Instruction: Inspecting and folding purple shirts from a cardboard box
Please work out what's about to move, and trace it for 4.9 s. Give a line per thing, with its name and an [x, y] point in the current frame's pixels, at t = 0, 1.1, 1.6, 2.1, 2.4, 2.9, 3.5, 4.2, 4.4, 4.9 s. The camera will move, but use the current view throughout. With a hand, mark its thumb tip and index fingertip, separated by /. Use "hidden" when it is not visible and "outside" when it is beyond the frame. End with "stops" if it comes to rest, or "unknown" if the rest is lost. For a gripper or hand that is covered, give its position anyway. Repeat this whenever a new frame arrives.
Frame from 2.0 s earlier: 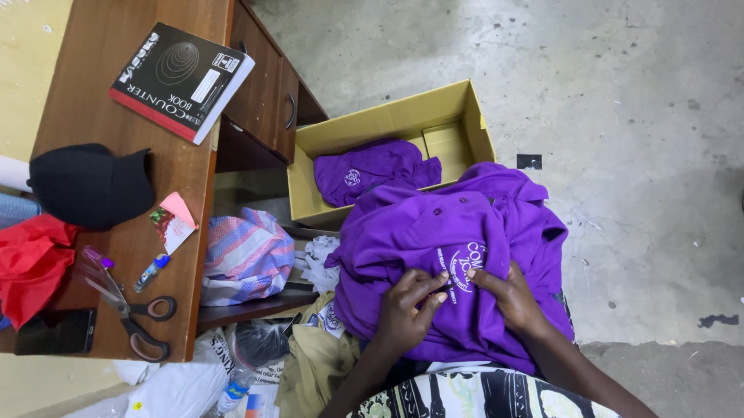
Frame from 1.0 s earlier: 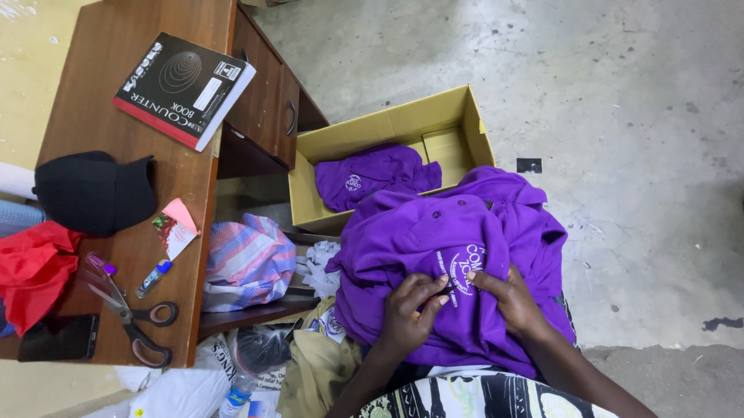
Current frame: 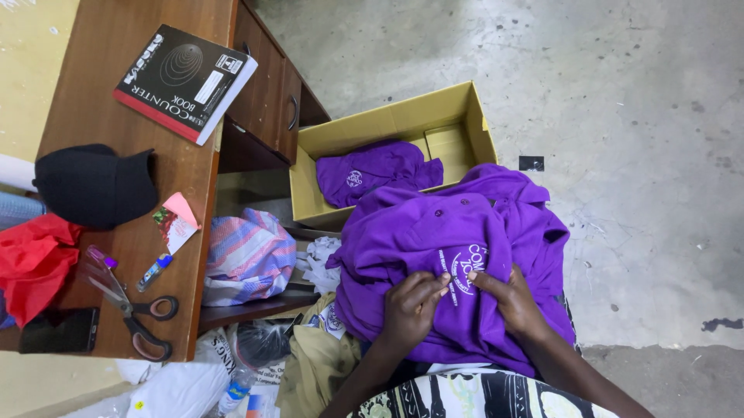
small black thread snips: [449, 282] [447, 287] [445, 284] [442, 283] [441, 284] [439, 286] [446, 278] [429, 306] [435, 303] [434, 302]
right hand: [475, 279]/[471, 268] [467, 288]/[470, 285] [462, 285]/[465, 287] [462, 284]/[464, 284] [460, 282]/[459, 274] [461, 285]/[461, 285] [463, 283]/[463, 276] [480, 275]/[472, 272] [477, 272]/[471, 269] [476, 275]/[470, 266]

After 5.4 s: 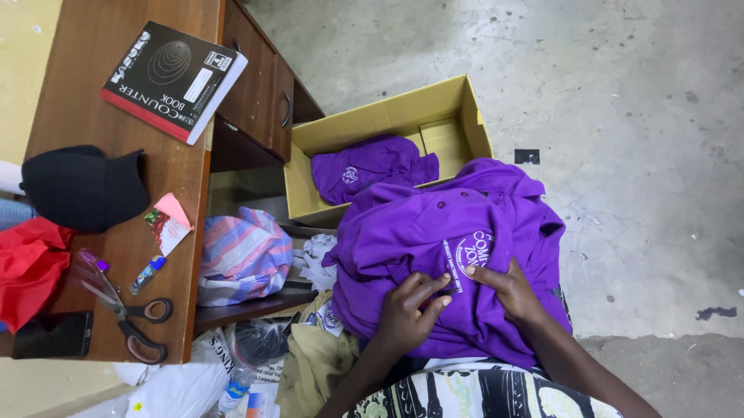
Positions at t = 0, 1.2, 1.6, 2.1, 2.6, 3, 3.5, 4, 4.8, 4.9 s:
purple polo shirt with white logo: [451, 258] [460, 268] [451, 311] [462, 339] [472, 339] [467, 362] hidden hidden hidden hidden
purple polo shirt with white logo: [371, 167] [371, 167] [371, 167] [367, 198] [376, 197] [417, 259] [449, 284] [430, 272] [445, 252] [445, 251]
small black thread snips: [431, 300] [429, 290] hidden hidden hidden hidden hidden hidden [451, 276] [454, 280]
left hand: [448, 301]/[447, 277] [452, 305]/[446, 266] [387, 201]/[401, 193] [380, 207]/[381, 206] [370, 203]/[374, 201] [427, 309]/[436, 316] [410, 367]/[426, 365] [459, 337]/[477, 317] [449, 286]/[449, 254] [451, 288]/[453, 261]
right hand: [473, 273]/[466, 264] [507, 284]/[506, 277] [442, 243]/[436, 235] [374, 346]/[382, 329] [409, 320]/[406, 326] [466, 249]/[445, 238] [493, 285]/[490, 277] [497, 278]/[487, 262] [476, 261]/[482, 255] [476, 260]/[483, 254]

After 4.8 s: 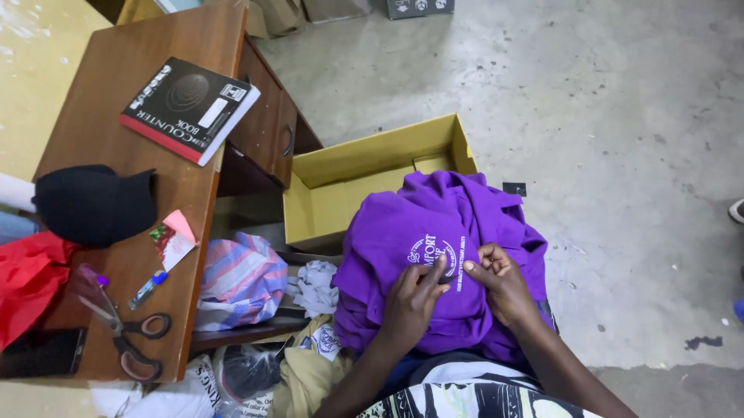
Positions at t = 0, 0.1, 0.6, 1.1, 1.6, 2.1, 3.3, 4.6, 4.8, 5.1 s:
left hand: [444, 290]/[443, 256] [446, 291]/[447, 263] [444, 288]/[447, 266] [443, 289]/[448, 270] stops

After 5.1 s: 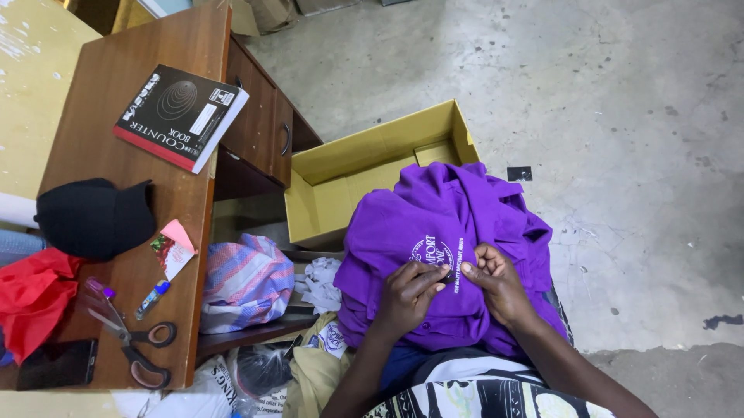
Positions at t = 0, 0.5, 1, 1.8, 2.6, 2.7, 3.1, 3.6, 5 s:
small black thread snips: [446, 278] [449, 276] [450, 275] [453, 260] [452, 261] [451, 262] [451, 263] [449, 263] [452, 258]
left hand: [442, 284]/[449, 271] [440, 280]/[447, 275] [443, 279]/[449, 273] [449, 269]/[453, 251] [449, 269]/[452, 253] [449, 270]/[452, 254] [447, 271]/[451, 253] stops

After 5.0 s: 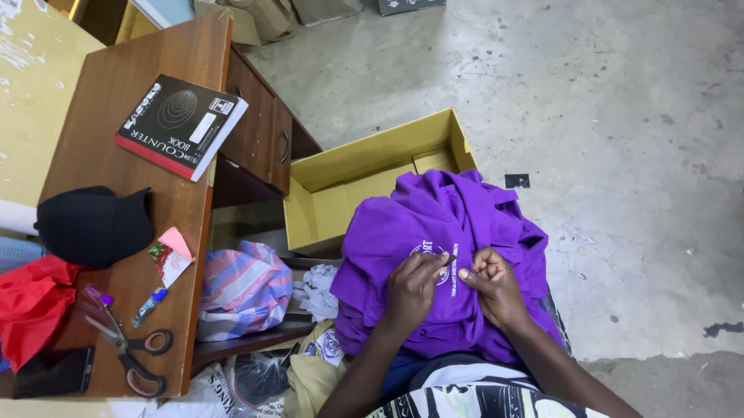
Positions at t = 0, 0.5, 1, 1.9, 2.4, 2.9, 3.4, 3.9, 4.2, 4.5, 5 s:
small black thread snips: [448, 261] [440, 291] [438, 282] [445, 278] [445, 277] [445, 277] [444, 280] [447, 278] stops
left hand: [441, 269]/[448, 258] [433, 299]/[438, 280] [436, 291]/[438, 274] [443, 287]/[446, 269] [441, 282]/[447, 270] [442, 286]/[446, 272] [444, 285]/[446, 270] [446, 284]/[451, 268] [445, 284]/[449, 267] [441, 280]/[445, 263] [443, 281]/[448, 272]
right hand: [464, 273]/[478, 270] [467, 262]/[469, 261] [455, 260]/[460, 260] [458, 255]/[463, 262] stops

